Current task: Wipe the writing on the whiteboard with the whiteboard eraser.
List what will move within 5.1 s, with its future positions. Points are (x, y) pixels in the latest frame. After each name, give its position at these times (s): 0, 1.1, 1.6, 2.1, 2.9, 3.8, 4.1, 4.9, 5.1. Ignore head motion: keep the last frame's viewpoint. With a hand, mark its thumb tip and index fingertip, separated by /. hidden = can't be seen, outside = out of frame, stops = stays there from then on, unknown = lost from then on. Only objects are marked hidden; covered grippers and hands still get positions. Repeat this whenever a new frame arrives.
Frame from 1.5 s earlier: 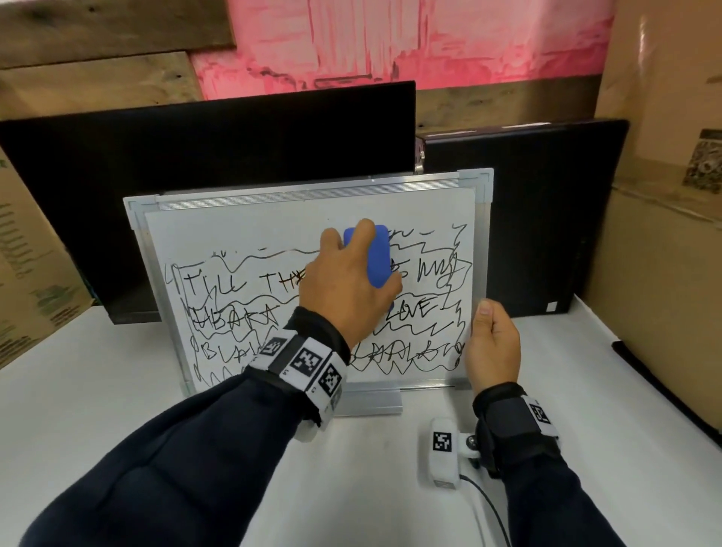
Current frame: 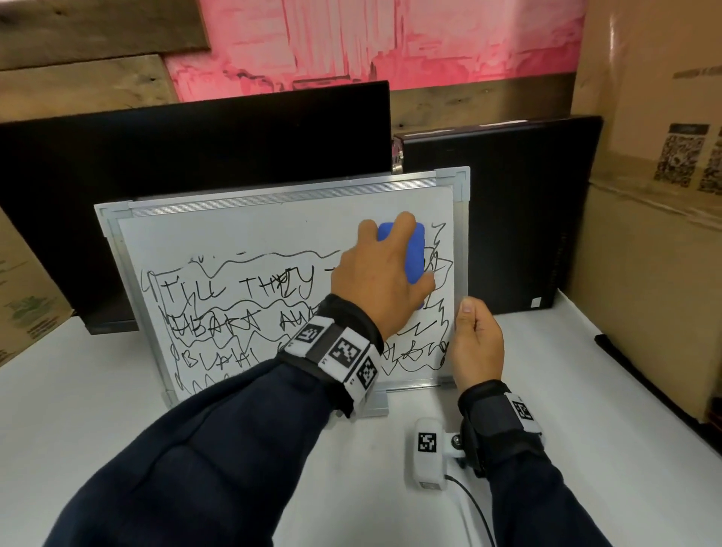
blue whiteboard eraser: (403, 252) (426, 242) (422, 230) (403, 229) (417, 254) (234, 278) (237, 282) (206, 266) (215, 269)
left hand: (430, 270)/(405, 232) (431, 273)/(431, 226) (402, 263)/(432, 226) (388, 259)/(412, 228) (440, 275)/(422, 234) (258, 292)/(224, 243) (261, 295)/(217, 246) (176, 311)/(176, 279) (153, 304)/(152, 273)
right hand: (471, 303)/(452, 313) (469, 303)/(452, 314) (469, 303)/(452, 315) (470, 302)/(454, 317) (468, 302)/(452, 317) (469, 301)/(468, 286) (457, 289)/(462, 277) (184, 289)/(208, 248) (200, 302)/(217, 256)

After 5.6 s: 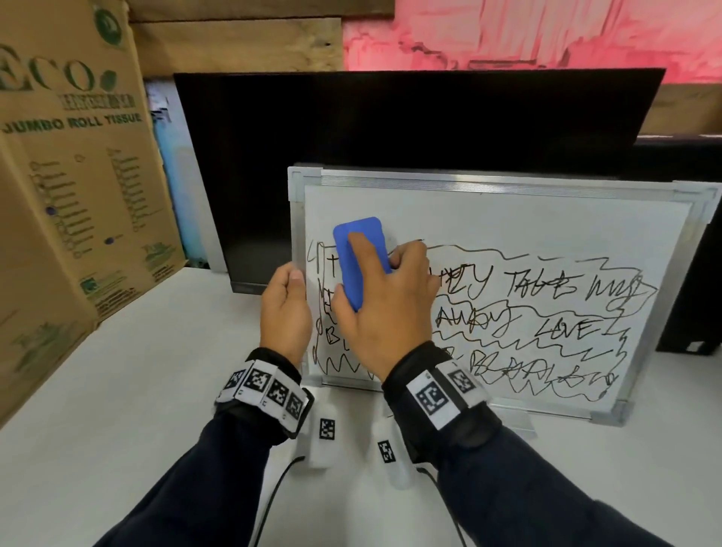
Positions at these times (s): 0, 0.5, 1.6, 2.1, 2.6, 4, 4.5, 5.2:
blue whiteboard eraser: (362, 261) (323, 290) (355, 267) (384, 266) (407, 281) (491, 276) (516, 285) (552, 292)
left hand: (295, 271)/(310, 287) (291, 281)/(312, 269) (297, 270)/(310, 268) (296, 272)/(312, 270) (294, 271)/(312, 271) (292, 271)/(309, 281) (293, 272)/(310, 275) (417, 293)/(424, 258)
right hand: (339, 289)/(354, 242) (292, 312)/(322, 266) (325, 287)/(355, 246) (354, 286)/(382, 247) (378, 297)/(404, 255) (462, 289)/(500, 249) (490, 299)/(525, 257) (524, 303)/(562, 262)

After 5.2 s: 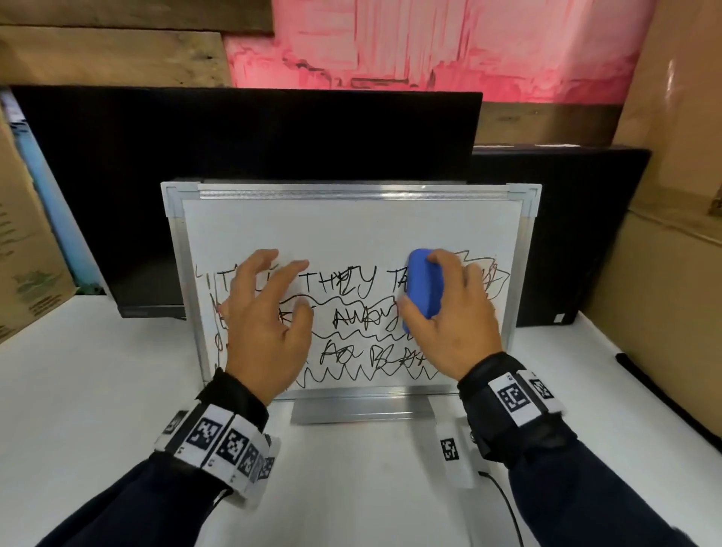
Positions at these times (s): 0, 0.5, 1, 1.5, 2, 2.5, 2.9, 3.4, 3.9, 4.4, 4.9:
blue whiteboard eraser: (424, 285) (461, 281) (480, 279) (492, 281) (489, 293) (494, 294) (501, 293) (519, 292) (496, 271) (491, 281) (491, 280)
left hand: (302, 299)/(308, 265) (382, 272)/(376, 221) (400, 239)/(391, 186) (397, 243)/(393, 188) (406, 245)/(395, 188) (409, 237)/(395, 188) (408, 239)/(396, 188) (415, 240)/(400, 187) (521, 276)/(487, 253) (505, 305)/(489, 252) (473, 315)/(498, 284)
right hand: (403, 298)/(431, 258) (437, 291)/(469, 254) (457, 290)/(486, 253) (465, 294)/(490, 255) (467, 307)/(491, 268) (471, 307)/(497, 268) (476, 306)/(506, 269) (491, 302)/(527, 262) (496, 293)/(515, 243) (526, 293)/(536, 264) (514, 298)/(519, 265)

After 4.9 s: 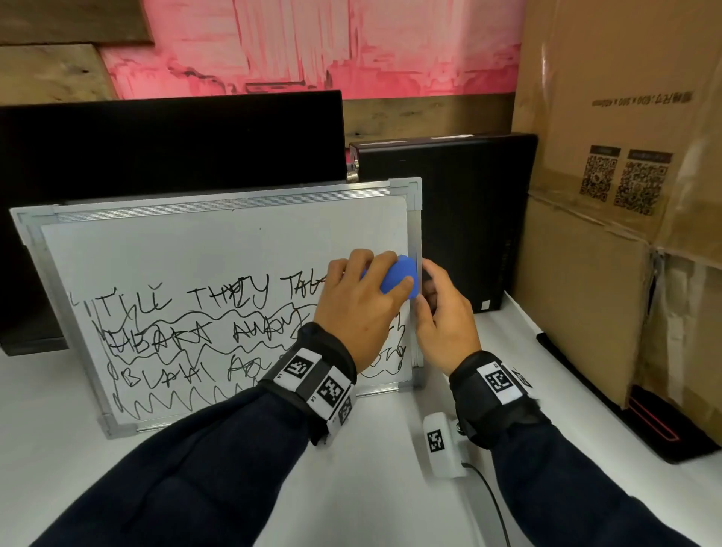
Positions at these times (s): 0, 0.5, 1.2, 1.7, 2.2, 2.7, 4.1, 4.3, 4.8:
blue whiteboard eraser: (391, 276) (389, 278) (387, 275) (387, 298) (376, 284) (376, 296) (313, 287) (304, 294) (288, 299)
left hand: (378, 313)/(397, 280) (378, 313)/(395, 284) (376, 304)/(396, 278) (363, 326)/(393, 309) (368, 308)/(380, 282) (388, 321)/(378, 281) (341, 296)/(311, 264) (332, 302)/(302, 265) (313, 306)/(283, 269)

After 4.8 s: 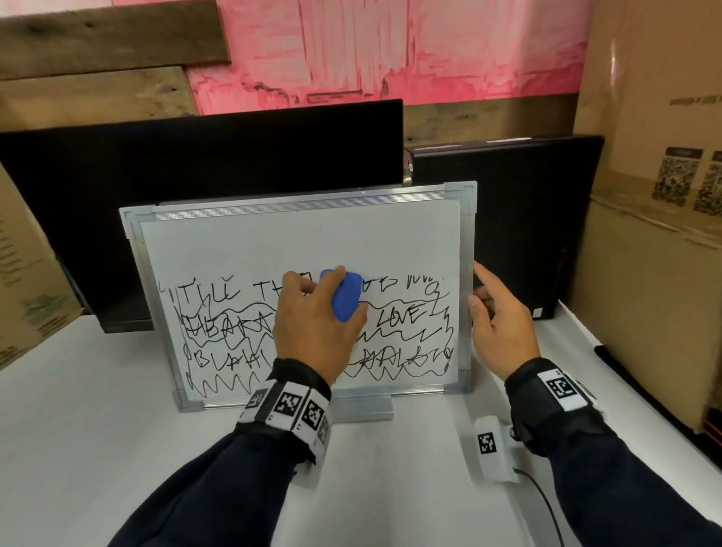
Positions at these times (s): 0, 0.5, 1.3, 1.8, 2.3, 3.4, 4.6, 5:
blue whiteboard eraser: (342, 295) (319, 300) (287, 304) (280, 307) (248, 308) (207, 302) (168, 311) (168, 308)
left hand: (366, 303)/(338, 267) (342, 306)/(313, 274) (310, 311)/(283, 281) (303, 314)/(276, 286) (271, 312)/(242, 284) (229, 304)/(196, 277) (193, 313)/(159, 288) (190, 310)/(157, 282)
right hand: (471, 299)/(474, 261) (469, 293)/(487, 256) (336, 414)/(340, 404) (346, 434)/(360, 429) (332, 439)/(350, 422) (312, 445)/(331, 428) (294, 446)/(309, 425) (295, 446)/(313, 429)

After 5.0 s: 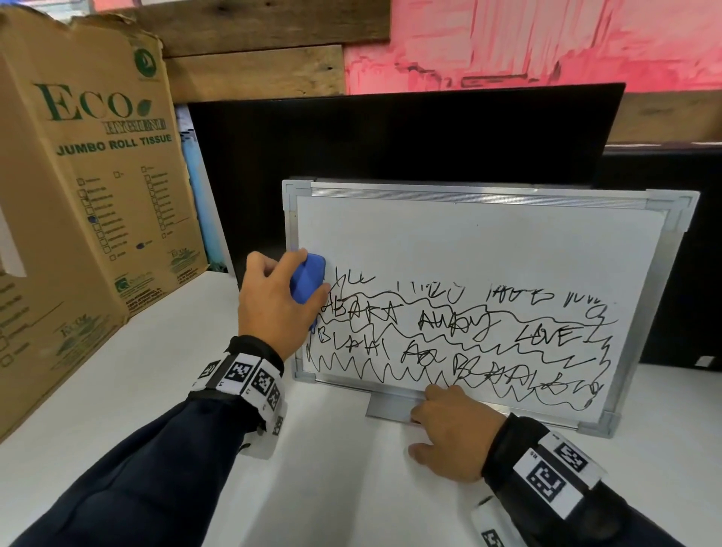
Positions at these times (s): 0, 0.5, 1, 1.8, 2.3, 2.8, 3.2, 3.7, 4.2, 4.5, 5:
blue whiteboard eraser: (307, 281) (308, 294) (296, 300) (318, 305) (316, 303) (340, 297) (354, 314) (373, 309) (406, 318) (419, 320) (441, 319)
left hand: (326, 286)/(300, 254) (328, 300)/(304, 267) (315, 296)/(286, 280) (287, 297)/(304, 289) (289, 306)/(303, 296) (287, 308)/(299, 297) (285, 314)/(300, 300) (292, 316)/(298, 297) stops
right hand: (410, 444)/(425, 430) (408, 446)/(421, 427) (300, 359)/(306, 301) (305, 338)/(319, 294) (304, 333)/(319, 291) (322, 325)/(350, 278) (333, 339)/(366, 294) (350, 336)/(387, 289) (379, 343)/(420, 299) (393, 344)/(434, 301) (415, 345)/(456, 301)

